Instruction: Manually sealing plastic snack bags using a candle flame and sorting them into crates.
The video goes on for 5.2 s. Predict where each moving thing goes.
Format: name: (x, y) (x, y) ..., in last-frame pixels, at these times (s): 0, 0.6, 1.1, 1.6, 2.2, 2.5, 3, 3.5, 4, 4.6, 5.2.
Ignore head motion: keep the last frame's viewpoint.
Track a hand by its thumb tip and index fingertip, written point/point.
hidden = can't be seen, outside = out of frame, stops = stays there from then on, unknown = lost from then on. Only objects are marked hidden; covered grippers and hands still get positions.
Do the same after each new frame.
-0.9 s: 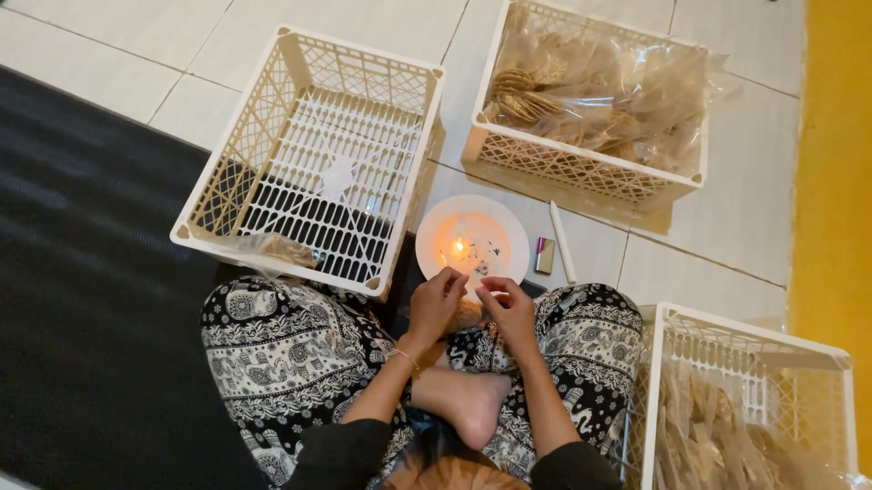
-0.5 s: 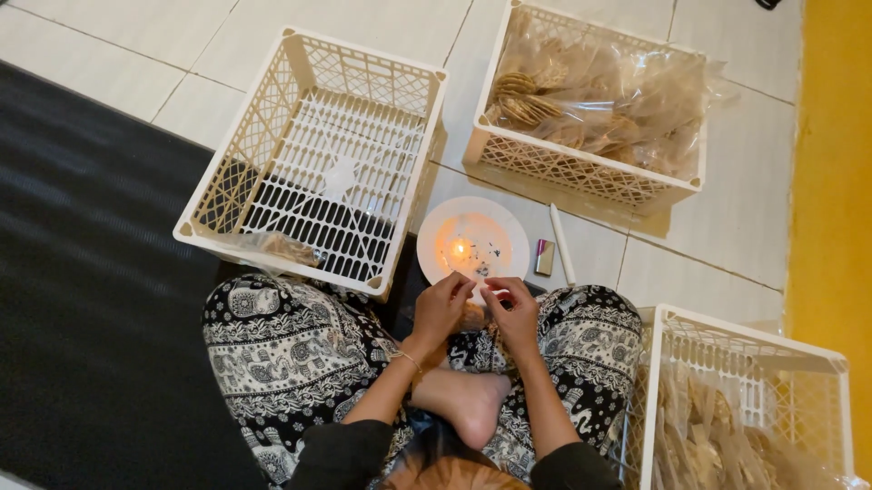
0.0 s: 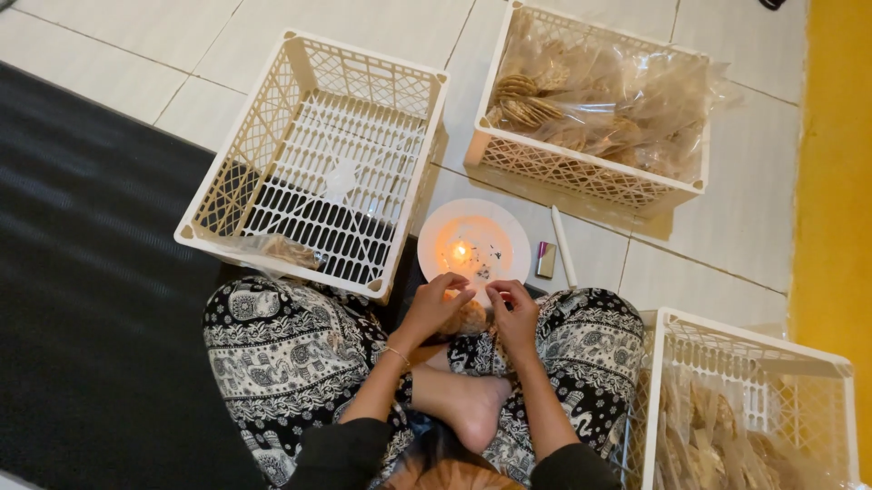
left hand: (471, 296)/(465, 286) (451, 291)/(446, 285) (460, 292)/(448, 295) (459, 286)/(446, 290) (462, 280)/(448, 286) (461, 278)/(448, 285) (462, 277)/(449, 283) (467, 282)/(455, 287) (466, 284)/(454, 288) (459, 286)/(448, 287) (450, 306)/(447, 297)
right hand: (485, 288)/(486, 286) (495, 281)/(495, 271) (490, 281)/(486, 286) (489, 271)/(485, 277) (489, 265)/(485, 270) (490, 264)/(485, 270) (493, 265)/(489, 271) (497, 273)/(491, 278) (497, 272)/(491, 278) (492, 272)/(487, 278) (471, 284)/(478, 276)

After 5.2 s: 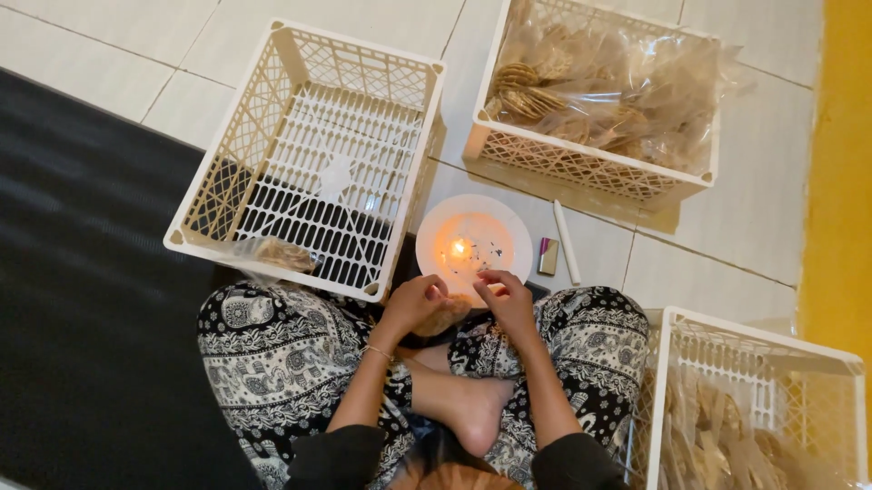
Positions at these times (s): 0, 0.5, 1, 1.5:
right hand: (470, 283)/(478, 274) (473, 285)/(480, 275) (477, 285)/(484, 265) (482, 287)/(490, 260)

